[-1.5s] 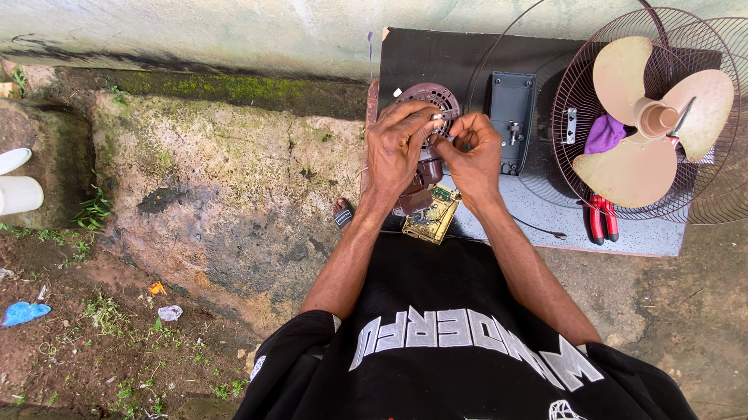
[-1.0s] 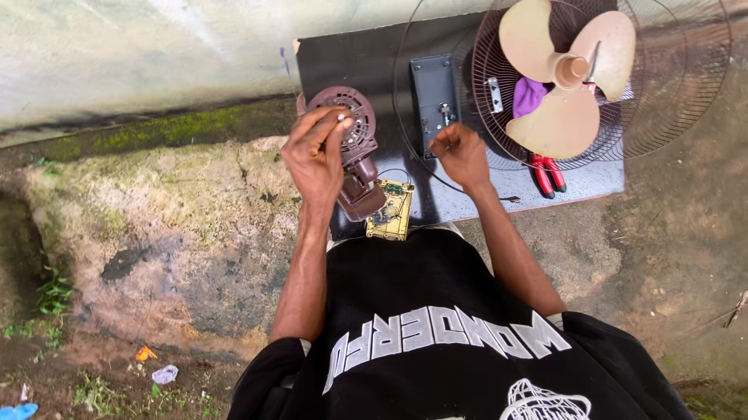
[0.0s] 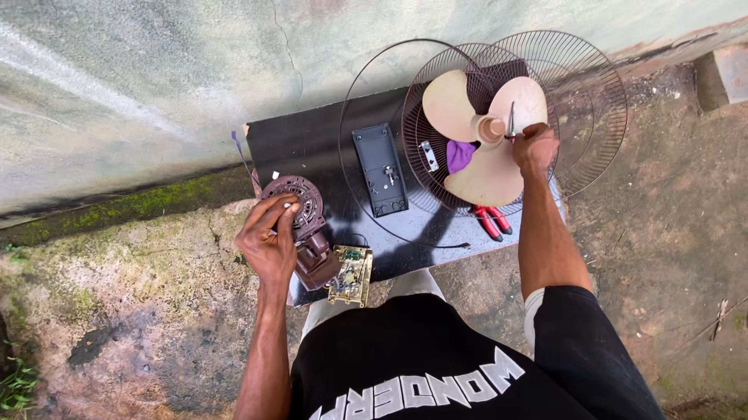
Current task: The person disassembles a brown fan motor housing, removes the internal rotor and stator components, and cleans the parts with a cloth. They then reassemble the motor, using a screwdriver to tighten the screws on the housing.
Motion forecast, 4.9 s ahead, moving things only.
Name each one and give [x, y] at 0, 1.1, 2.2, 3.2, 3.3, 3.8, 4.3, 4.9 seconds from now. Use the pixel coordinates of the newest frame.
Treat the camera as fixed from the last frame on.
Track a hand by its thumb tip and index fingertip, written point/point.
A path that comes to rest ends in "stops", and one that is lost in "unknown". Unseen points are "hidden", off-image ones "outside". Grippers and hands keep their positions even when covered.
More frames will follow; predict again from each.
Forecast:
brown fan motor housing: [302, 222] [304, 251] stops
screwdriver with stars-and-stripes handle: [512, 133] [430, 136] [294, 276] [300, 265] [300, 266] [295, 277] [290, 287] [292, 269]
left hand: [291, 204]/[291, 200] [290, 230]/[290, 222] [291, 227]/[287, 219] [294, 225]/[291, 219] [294, 227]/[292, 218] [294, 227]/[292, 218] [292, 230]/[293, 222] [296, 233]/[294, 224]
right hand: [518, 134]/[526, 132] [433, 135]/[427, 121] [299, 270]/[302, 251] [302, 261]/[309, 243] [299, 264]/[307, 245] [296, 286]/[293, 260] [295, 288]/[285, 244] [292, 267]/[296, 228]

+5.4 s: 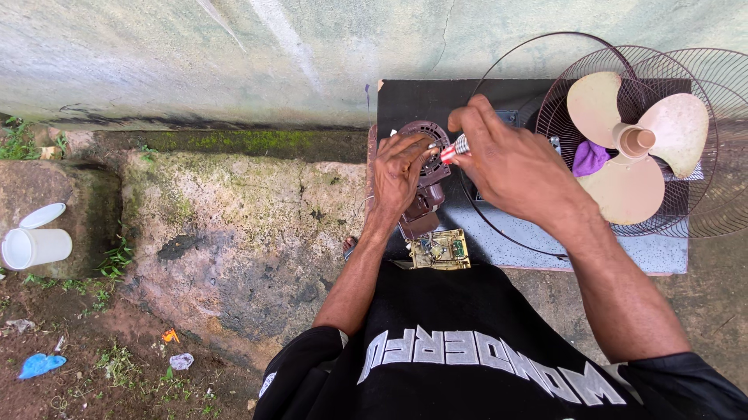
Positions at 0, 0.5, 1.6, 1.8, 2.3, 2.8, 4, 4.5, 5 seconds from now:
screwdriver with stars-and-stripes handle: [450, 153] [453, 152] [436, 164] [432, 162] [431, 167] [453, 156] [484, 150] [484, 149] [448, 146]
right hand: [453, 157]/[466, 123] [455, 154]/[467, 115] [452, 163]/[436, 144] [437, 167]/[446, 136] [438, 174]/[434, 152] [471, 164]/[455, 142] [503, 158]/[507, 144] [449, 160]/[458, 152] [430, 150]/[433, 143]

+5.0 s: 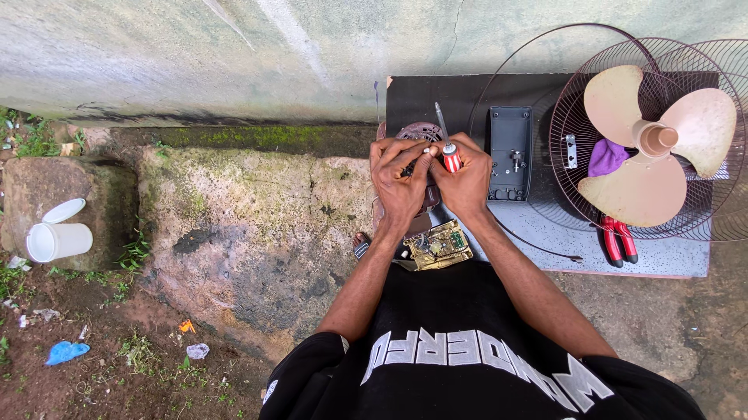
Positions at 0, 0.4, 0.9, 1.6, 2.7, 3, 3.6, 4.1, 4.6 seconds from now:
screwdriver with stars-and-stripes handle: [449, 149] [447, 146] [440, 154] [437, 163] [446, 162] [443, 164] [443, 166] [438, 166] [444, 164]
left hand: [434, 153]/[430, 144] [401, 143]/[405, 137] [393, 134]/[418, 137] [396, 135]/[421, 139] [402, 138]/[411, 125] [399, 138]/[409, 128] [384, 140]/[407, 137] [388, 135]/[414, 133] [391, 136]/[420, 139]
right hand: [430, 154]/[433, 147] [427, 153]/[433, 146] [417, 158]/[424, 147] [418, 163]/[426, 151] [427, 157]/[427, 146] [423, 161]/[424, 150] [422, 164]/[423, 152] [419, 168]/[416, 155] [423, 162]/[422, 152]

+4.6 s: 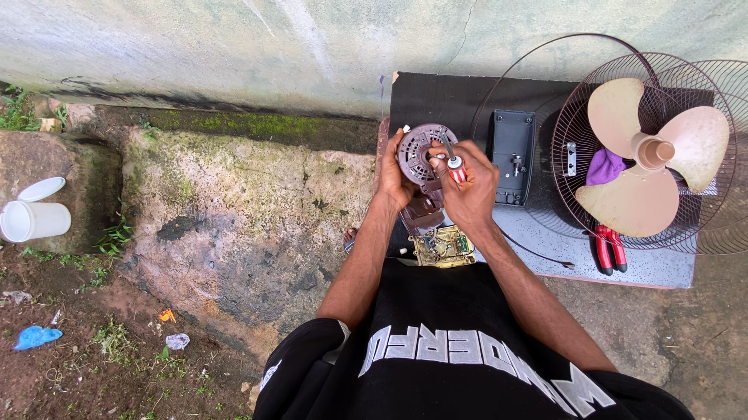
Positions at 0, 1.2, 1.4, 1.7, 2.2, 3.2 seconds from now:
screwdriver with stars-and-stripes handle: [453, 162] [457, 150] [465, 148] [527, 159] [510, 188] [504, 146]
left hand: [398, 132]/[426, 136] [437, 153]/[439, 141] stops
right hand: [432, 160]/[432, 149] [437, 154]/[440, 141] [445, 152]/[446, 139] [515, 165]/[515, 162] [505, 199]/[514, 191] [501, 154]/[503, 145]

